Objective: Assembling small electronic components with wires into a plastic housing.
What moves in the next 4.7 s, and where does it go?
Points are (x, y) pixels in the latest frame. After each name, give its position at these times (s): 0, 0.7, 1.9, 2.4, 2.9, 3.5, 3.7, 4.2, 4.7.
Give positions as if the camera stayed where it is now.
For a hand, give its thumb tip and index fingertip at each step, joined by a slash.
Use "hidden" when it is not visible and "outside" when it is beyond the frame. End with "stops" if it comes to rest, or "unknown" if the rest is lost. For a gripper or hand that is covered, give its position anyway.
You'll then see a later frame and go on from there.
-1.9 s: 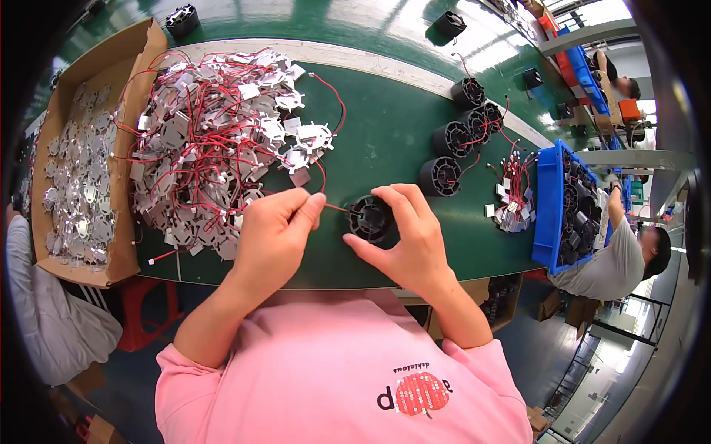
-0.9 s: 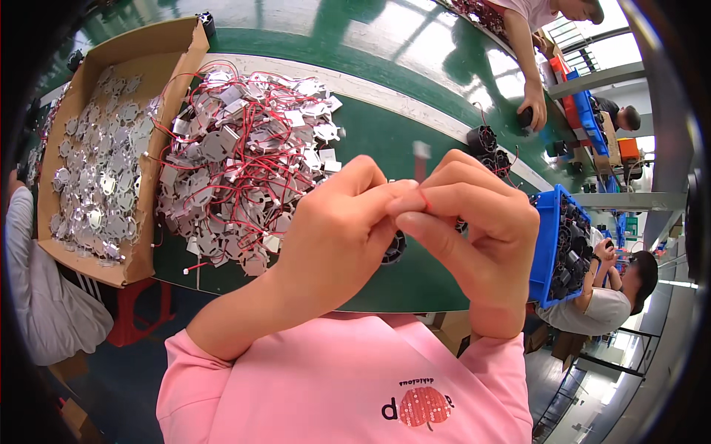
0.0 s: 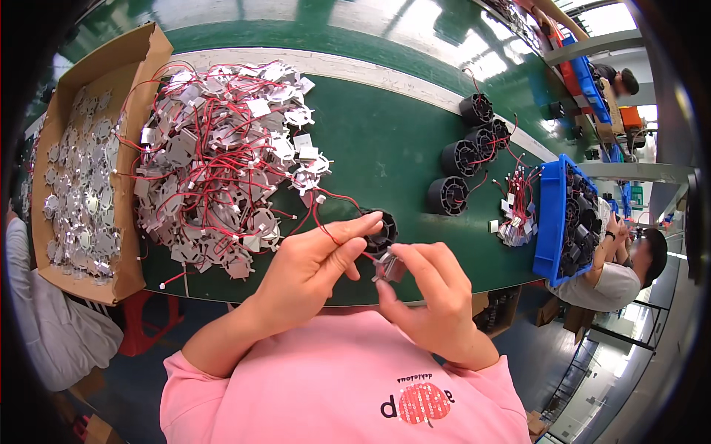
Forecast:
black round housing with red wire: (380, 230) (374, 233) (382, 246) (382, 244) (384, 253) (383, 262) (383, 271) (377, 283) (394, 259)
white spoked plate with battery and red wire: (388, 266) (377, 244) (385, 246) (378, 250) (380, 255) (377, 282) (373, 295) (377, 295) (398, 260)
left hand: (358, 243)/(376, 212) (366, 261)/(371, 212) (378, 268)/(381, 213) (380, 253)/(371, 207) (385, 267)/(385, 220) (387, 299)/(395, 221) (379, 311)/(390, 220) (377, 310)/(397, 238) (388, 259)/(395, 225)
right hand: (387, 276)/(392, 244) (380, 259)/(378, 228) (380, 271)/(391, 221) (377, 272)/(389, 219) (369, 278)/(378, 224) (386, 295)/(394, 230) (387, 304)/(372, 255) (389, 295)/(371, 263) (365, 273)/(384, 216)

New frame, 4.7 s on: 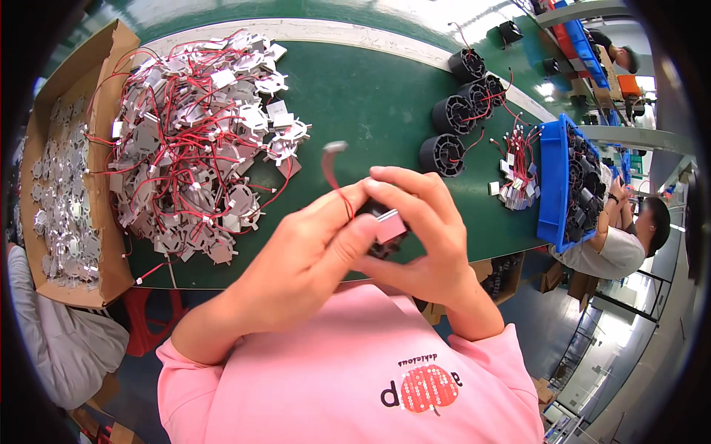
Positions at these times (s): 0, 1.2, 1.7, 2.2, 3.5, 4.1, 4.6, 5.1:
black round housing with red wire: (381, 229) outside outside stops
white spoked plate with battery and red wire: (387, 230) outside outside outside outside outside outside hidden
black round housing with red wire: hidden (542, 49) (542, 49) (542, 49) (335, 219) (355, 203) (362, 214) (368, 209)
black round housing with red wire: hidden (492, 14) (492, 14) hidden (431, 116) (410, 95) stops
left hand: (377, 230)/(384, 191) (273, 142)/(273, 103) (313, 176)/(326, 148) (317, 178)/(332, 151) (343, 235)/(328, 186) (370, 219)/(375, 197) (345, 204)/(344, 198) (334, 213)/(332, 208)
right hand: (355, 246)/(369, 181) (373, 37)/outside outside (506, 61)/(514, 63) (396, 143)/(418, 75) (459, 50)/(462, 35) (415, 202)/(432, 171) (362, 229)/(348, 181)

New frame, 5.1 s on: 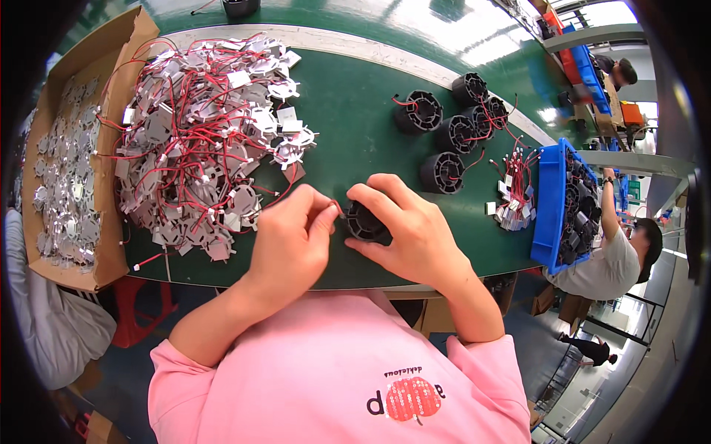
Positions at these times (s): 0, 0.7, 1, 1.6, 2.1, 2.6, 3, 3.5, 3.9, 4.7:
black round housing with red wire: (368, 220) (364, 218) (364, 218) (364, 218) (364, 218) (366, 222) (369, 228) (368, 229) (365, 230) (352, 240)
white spoked plate with battery and red wire: hidden (312, 158) (338, 208) (379, 233) (374, 257) (380, 211) (372, 227) (370, 228) (368, 230) (352, 248)
left hand: (334, 221)/(333, 216) (310, 178)/(304, 166) (311, 188)/(317, 193) (370, 262)/(390, 240) (355, 269)/(367, 268) (339, 218)/(368, 183) (345, 258)/(369, 205) (358, 262)/(371, 205) (365, 250)/(369, 199) (360, 270)/(369, 213)
right hand: (360, 239)/(350, 191) (363, 182)/(348, 127) (384, 244)/(352, 169) (379, 247)/(370, 239) (379, 273)/(375, 245) (385, 235)/(384, 200) (381, 250)/(372, 216) (378, 263)/(376, 215) (372, 256)/(372, 201) (360, 265)/(358, 209)

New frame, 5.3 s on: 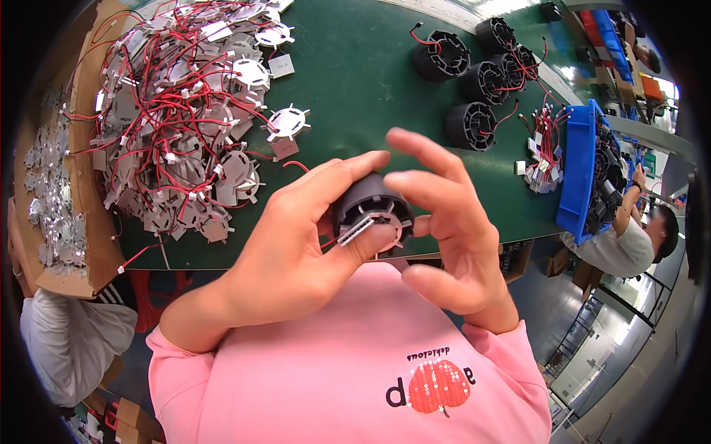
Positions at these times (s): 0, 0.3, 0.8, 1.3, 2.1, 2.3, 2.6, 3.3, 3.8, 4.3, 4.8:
black round housing with red wire: (372, 211) (370, 224) (370, 205) (404, 252) (481, 198) outside outside outside stops
black round housing with red wire: (442, 55) (442, 55) (442, 55) (442, 55) (442, 55) (442, 55) (442, 55) (406, 170) (401, 197) (402, 182) (404, 165)
white spoked plate with battery and red wire: (373, 228) (371, 238) (389, 214) (424, 254) (518, 229) hidden outside outside outside outside hidden
white spoked plate with battery and red wire: (287, 123) (287, 123) (287, 123) (287, 123) (287, 123) (287, 123) (287, 123) (287, 123) (287, 123) (282, 127) (347, 190)
left hand: (384, 240)/(392, 161) (378, 246)/(387, 166) (368, 230)/(366, 150) (376, 239)/(366, 235) (358, 243)/(367, 195) (365, 172)/(343, 76) (330, 178)/(342, 106) (354, 185)/(372, 174) (333, 219)/(336, 216) (270, 182)/(269, 157) (338, 154)/(386, 140)
right hand: (377, 247)/(372, 182) (390, 234)/(363, 194) (375, 230)/(371, 167) (388, 259)/(393, 190) (449, 215)/(471, 132) outside outside (413, 187)/(389, 129) (398, 227)/(390, 162) (315, 155)/(299, 111) (381, 193)/(366, 183)

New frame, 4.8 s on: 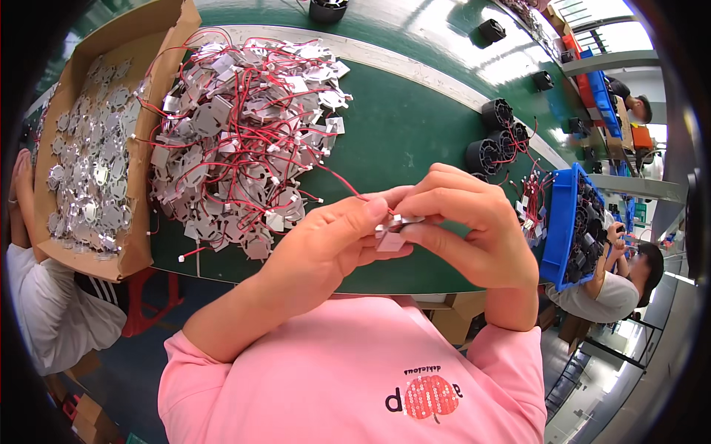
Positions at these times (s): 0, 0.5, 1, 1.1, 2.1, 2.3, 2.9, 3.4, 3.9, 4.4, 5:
black round housing with red wire: (424, 218) (428, 204) (428, 204) (428, 204) (424, 211) (426, 210) (427, 214) (424, 220) (418, 243) (414, 250) (509, 185)
white spoked plate with battery and red wire: (392, 230) (431, 215) (431, 232) (433, 241) (428, 215) (430, 214) (428, 218) (419, 222) (415, 243) (412, 249) (513, 197)
left hand: (384, 205)/(413, 199) (415, 212)/(420, 193) (412, 222)/(422, 208) (409, 233)/(421, 222) (398, 236)/(406, 186) (402, 238)/(410, 190) (405, 238)/(416, 190) (412, 236)/(421, 193) (412, 260)/(415, 231) (418, 264)/(419, 235) (382, 200)/(387, 172)
right hand: (409, 236)/(400, 228) (401, 243)/(440, 203) (418, 247)/(437, 216) (419, 253)/(432, 226) (435, 226)/(427, 197) (438, 229)/(430, 201) (427, 234)/(423, 202) (412, 245)/(420, 194) (410, 269)/(414, 218) (398, 270)/(406, 219) (463, 213)/(490, 156)

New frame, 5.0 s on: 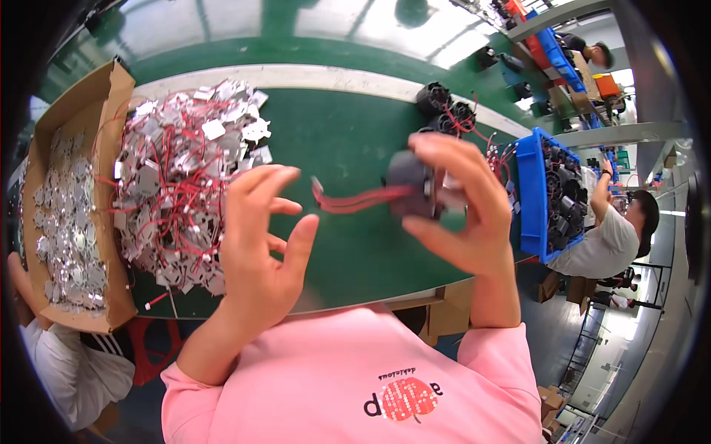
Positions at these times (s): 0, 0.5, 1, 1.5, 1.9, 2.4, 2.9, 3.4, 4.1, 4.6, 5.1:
black round housing with red wire: (413, 185) (372, 22) (351, 13) (351, 13) (351, 13) (351, 13) (351, 13) (351, 13) hidden hidden hidden
white spoked plate with battery and red wire: (444, 191) (393, 68) (354, 3) (354, 3) (354, 3) (354, 3) (354, 3) hidden hidden hidden hidden
black round housing with red wire: (485, 57) (485, 57) (486, 74) (517, 96) (401, 237) (356, 137) (350, 141) stops
black round housing with red wire: (522, 90) (522, 90) (522, 90) (518, 71) (352, 229) (335, 267) (339, 254) (338, 260) (358, 250) (333, 237) hidden
left hand: (318, 219)/(315, 191) (304, 224)/(298, 186) (304, 235)/(317, 204) (315, 243)/(337, 216) (367, 280)/(366, 219) (348, 267)/(344, 233) (352, 258)/(331, 211) (333, 271)/(335, 220) (320, 269)/(324, 259) (284, 267)/(280, 247) (137, 300)/(126, 293)
right hand: (406, 215)/(415, 150) (360, 37)/(365, 13) (481, 69)/(489, 72) (506, 79)/(518, 67) (348, 255)/(350, 184) (375, 177)/(371, 142) (360, 289)/(324, 225) (355, 294)/(325, 244) (341, 264)/(352, 218) (315, 236)/(316, 206) (267, 234)/(274, 240)

